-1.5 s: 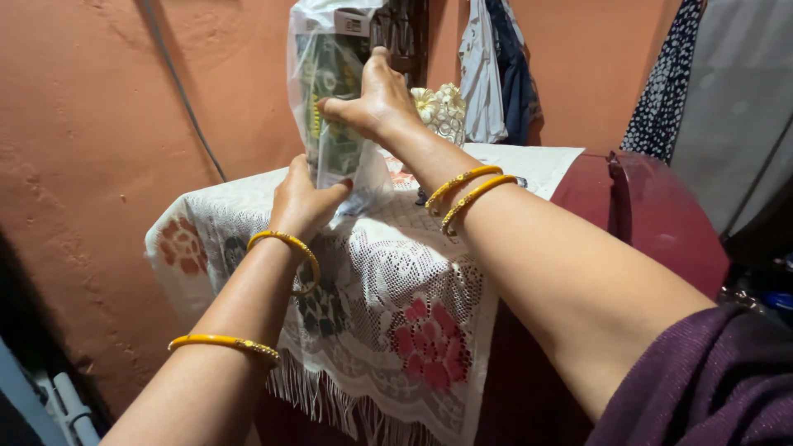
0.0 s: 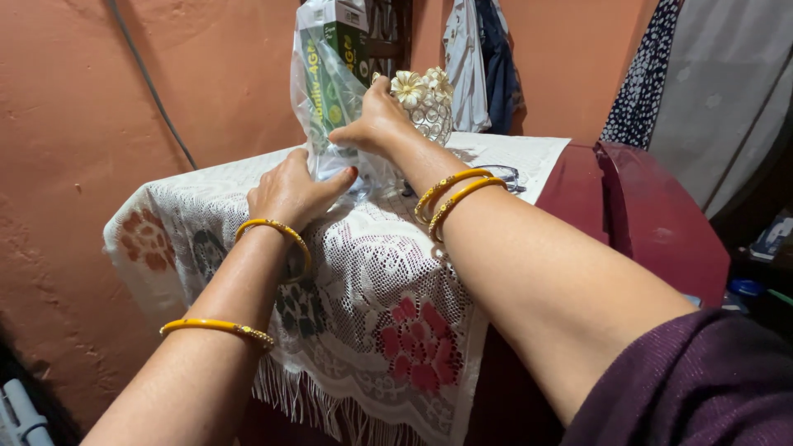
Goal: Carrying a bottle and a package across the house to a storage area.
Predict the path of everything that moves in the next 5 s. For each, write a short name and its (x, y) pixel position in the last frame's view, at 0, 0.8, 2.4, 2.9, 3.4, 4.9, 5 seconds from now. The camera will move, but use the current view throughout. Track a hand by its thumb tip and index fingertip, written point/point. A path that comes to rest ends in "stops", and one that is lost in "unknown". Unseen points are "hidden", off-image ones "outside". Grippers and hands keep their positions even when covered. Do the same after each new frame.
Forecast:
green box in a clear plastic bag: (337, 99) (349, 101) (388, 144) (388, 144) (388, 144) hidden hidden
left hand: (355, 179)/(314, 167) (355, 175)/(291, 144) (175, 191)/(86, 162) (37, 356)/outside outside unknown
right hand: (333, 141)/(389, 81) (333, 126)/(398, 66) unknown

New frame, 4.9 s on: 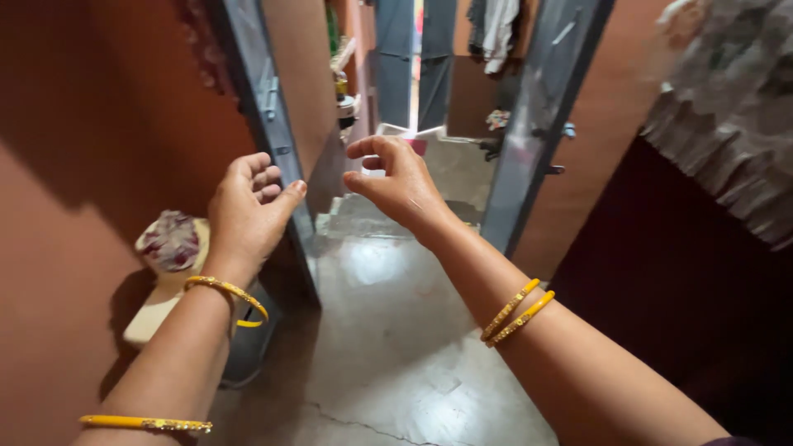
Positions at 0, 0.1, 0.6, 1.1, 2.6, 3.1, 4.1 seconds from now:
left hand: (302, 186)/(266, 159) (283, 196)/(247, 170) (228, 277)/(195, 251) (158, 396)/(148, 361) unknown
right hand: (348, 179)/(352, 153) (331, 189)/(335, 163) (284, 273)/(284, 239) (238, 384)/(233, 337) unknown

